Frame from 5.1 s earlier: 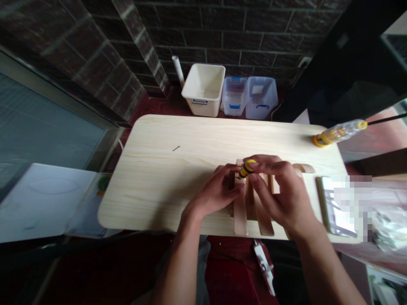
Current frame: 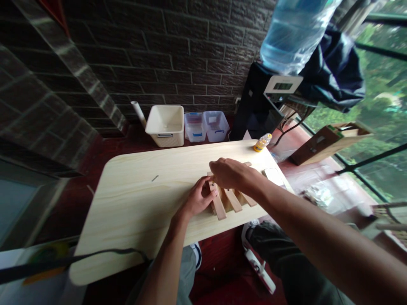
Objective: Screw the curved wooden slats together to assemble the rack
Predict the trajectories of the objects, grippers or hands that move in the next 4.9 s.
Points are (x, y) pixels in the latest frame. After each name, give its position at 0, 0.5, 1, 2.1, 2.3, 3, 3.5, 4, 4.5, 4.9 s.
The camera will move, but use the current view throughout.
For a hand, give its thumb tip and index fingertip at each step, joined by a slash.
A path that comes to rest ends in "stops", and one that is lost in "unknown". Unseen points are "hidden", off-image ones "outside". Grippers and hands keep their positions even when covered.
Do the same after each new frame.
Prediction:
right hand: (216, 178)/(215, 174) (215, 176)/(215, 174) (217, 177)/(215, 174) (213, 178)/(210, 170) (215, 180)/(208, 171) (213, 179)/(209, 172) (215, 177)/(214, 173) (217, 180)/(211, 172) (218, 179)/(210, 172) (220, 178)/(214, 174)

